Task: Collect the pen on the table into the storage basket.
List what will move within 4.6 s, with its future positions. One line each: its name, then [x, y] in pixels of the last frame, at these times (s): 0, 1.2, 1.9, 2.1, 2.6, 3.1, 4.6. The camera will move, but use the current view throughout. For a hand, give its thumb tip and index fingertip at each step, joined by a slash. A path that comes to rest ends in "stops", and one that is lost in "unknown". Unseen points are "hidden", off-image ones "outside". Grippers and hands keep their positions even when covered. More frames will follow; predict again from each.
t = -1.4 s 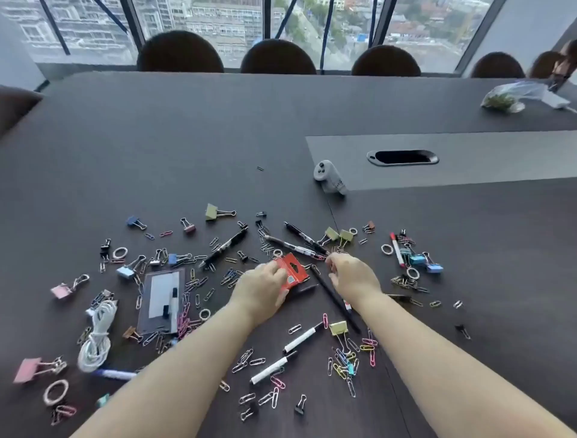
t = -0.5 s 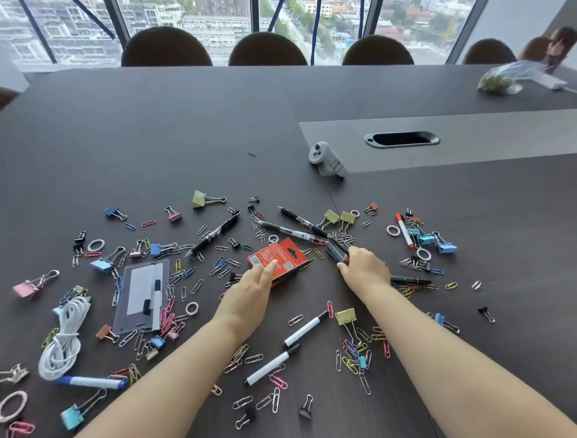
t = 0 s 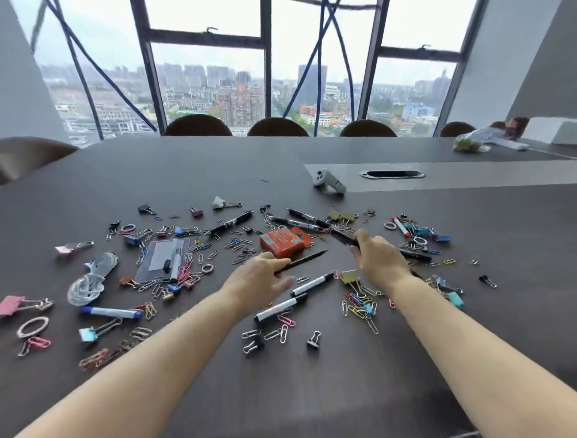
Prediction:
bunch of white markers and black pens: [298, 262] [317, 264] [162, 260] [127, 278] [115, 278] [112, 229] [191, 222]
bunch of black pens: [347, 239] [376, 241] [244, 257] [217, 267] [198, 268] [170, 245] [239, 211]
left hand: [296, 276]/[292, 255] [323, 276]/[305, 273] [168, 276]/[165, 275] [128, 301]/[121, 292] [120, 289]/[106, 293] [118, 241]/[117, 239] [204, 233]/[180, 238]
right hand: [352, 242]/[359, 242] [383, 243]/[386, 242] [243, 261]/[257, 255] [221, 272]/[236, 269] [206, 273]/[220, 275] [171, 267]/[186, 261] [248, 222]/[246, 219]

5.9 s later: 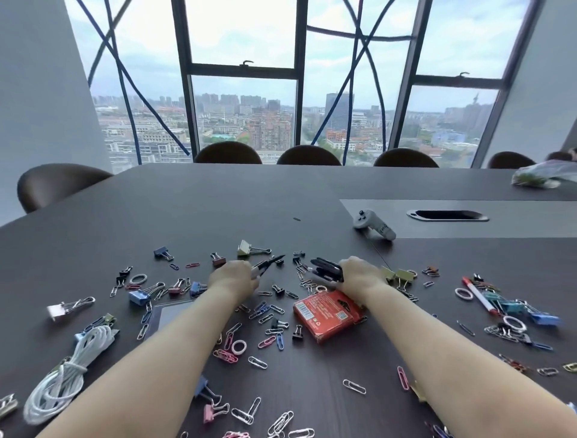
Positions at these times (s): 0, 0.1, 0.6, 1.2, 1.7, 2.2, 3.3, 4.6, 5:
bunch of white markers and black pens: [263, 266] [265, 259] [277, 254] [356, 251] [388, 274] [390, 273] outside hidden hidden
bunch of black pens: [329, 269] [333, 263] [343, 263] [433, 259] [474, 283] [468, 292] [30, 316] outside hidden
left hand: [256, 273]/[245, 275] [258, 268]/[247, 271] [282, 268]/[276, 272] [352, 271]/[346, 270] [379, 289]/[370, 290] [383, 290]/[370, 293] outside outside outside
right hand: [330, 278]/[340, 272] [340, 271]/[345, 265] [342, 277]/[354, 270] [444, 283]/[445, 277] [485, 299]/[488, 292] [471, 301]/[475, 299] [11, 342]/[52, 328] outside outside

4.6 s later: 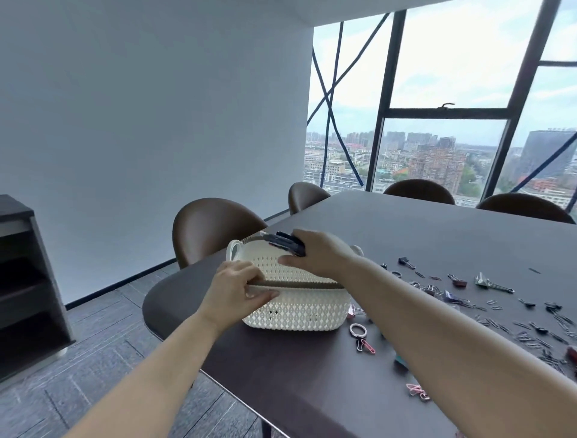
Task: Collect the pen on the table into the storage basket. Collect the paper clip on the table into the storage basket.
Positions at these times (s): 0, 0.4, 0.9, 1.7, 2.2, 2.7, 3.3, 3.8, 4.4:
handful of assorted paper clips: hidden hidden hidden [511, 403] [540, 408] [572, 407] outside [569, 407] [565, 393]
left hand: [283, 290]/[263, 285] [277, 289]/[254, 283] [309, 287]/[304, 273] outside/[481, 358] outside/[534, 369] outside/[576, 379] outside outside/[568, 398] outside/[561, 388]
right hand: [276, 259]/[294, 246] [277, 259]/[287, 260] [381, 287]/[384, 293] outside outside outside outside outside outside

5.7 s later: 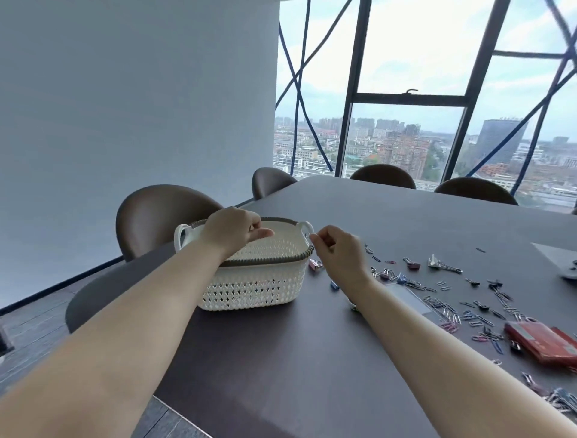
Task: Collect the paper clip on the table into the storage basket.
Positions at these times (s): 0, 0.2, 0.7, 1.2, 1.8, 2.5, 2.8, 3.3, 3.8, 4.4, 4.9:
red cardboard box: [542, 342] [542, 342] [542, 342] [542, 342] [542, 342] [521, 339] stops
coiled white cable: [386, 311] [386, 311] [386, 311] [386, 311] [386, 311] [401, 315] [427, 296] [424, 313] [423, 311] [417, 307] [426, 287]
clear plastic card holder: [408, 299] [408, 299] [408, 299] [408, 299] [408, 299] [408, 299] [408, 299] [428, 315] [430, 319] [414, 316] [410, 316]
handful of assorted paper clips: [252, 228] [243, 228] [214, 252] hidden hidden hidden hidden hidden hidden hidden hidden
handful of paper clips and black binder clips: [325, 241] [315, 230] [259, 237] hidden hidden hidden hidden hidden hidden hidden hidden
left hand: [274, 229]/[255, 232] [258, 220]/[255, 236] [227, 244]/[211, 265] [231, 243]/[211, 262] [380, 305]/[379, 286] [387, 308]/[394, 307] [415, 294]/[421, 284] [406, 320]/[418, 313] [427, 333]/[426, 301] [425, 332]/[413, 297] [441, 318]/[420, 286]
right hand: [312, 235]/[317, 246] [303, 225]/[307, 236] [257, 228]/[253, 234] [268, 236]/[271, 244] [430, 310]/[424, 296] [520, 352]/[535, 340] [525, 352]/[542, 339] [520, 347]/[534, 335] [520, 348]/[533, 335] [523, 349]/[547, 327] [522, 350]/[548, 326]

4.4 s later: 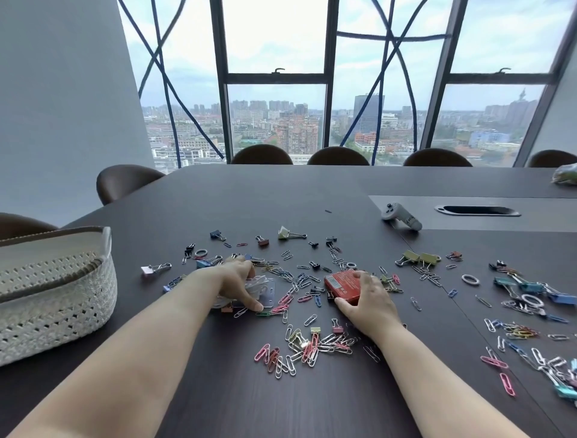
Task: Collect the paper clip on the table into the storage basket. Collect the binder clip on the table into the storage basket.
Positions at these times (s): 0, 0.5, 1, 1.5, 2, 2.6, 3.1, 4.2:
red cardboard box: [345, 285] [346, 286] [341, 267] [322, 253] [175, 211] [54, 272] hidden hidden
coiled white cable: [255, 286] [252, 266] [157, 221] [74, 221] [4, 233] hidden hidden hidden
clear plastic card holder: [254, 295] [242, 300] [188, 261] [137, 257] [66, 262] hidden hidden hidden
left hand: [261, 309]/[255, 276] [268, 292]/[249, 265] [178, 214]/[152, 208] [105, 217]/[80, 212] [34, 238]/[14, 217] outside [32, 339]/[24, 297] [410, 373]/[373, 310]
right hand: [336, 297]/[354, 270] [335, 298]/[354, 269] [329, 299]/[343, 256] [299, 273]/[321, 252] [130, 234]/[154, 205] outside/[26, 267] [124, 312]/[127, 281] [500, 370]/[550, 348]

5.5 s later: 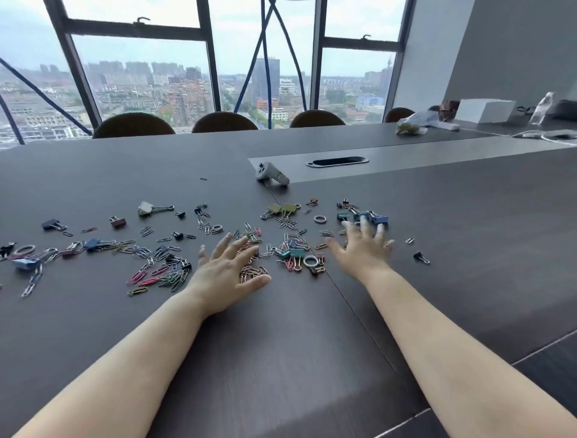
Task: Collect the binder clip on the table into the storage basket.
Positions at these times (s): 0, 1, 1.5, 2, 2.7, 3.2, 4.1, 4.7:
handful of mixed clips: [250, 269] [266, 243] [261, 243] [262, 245] [249, 236] [19, 206] outside outside
handful of teal binder clips: [294, 254] [294, 254] [294, 254] [301, 240] [300, 231] [149, 207] outside outside
left hand: [270, 280]/[259, 244] [283, 242]/[273, 220] [280, 239]/[268, 219] [279, 247]/[270, 234] [262, 226]/[249, 235] [24, 192]/[28, 223] outside outside
right hand: [327, 238]/[345, 223] [346, 216]/[370, 204] [311, 233]/[316, 207] [290, 242]/[290, 228] [290, 231]/[292, 220] [124, 213]/[129, 202] outside outside

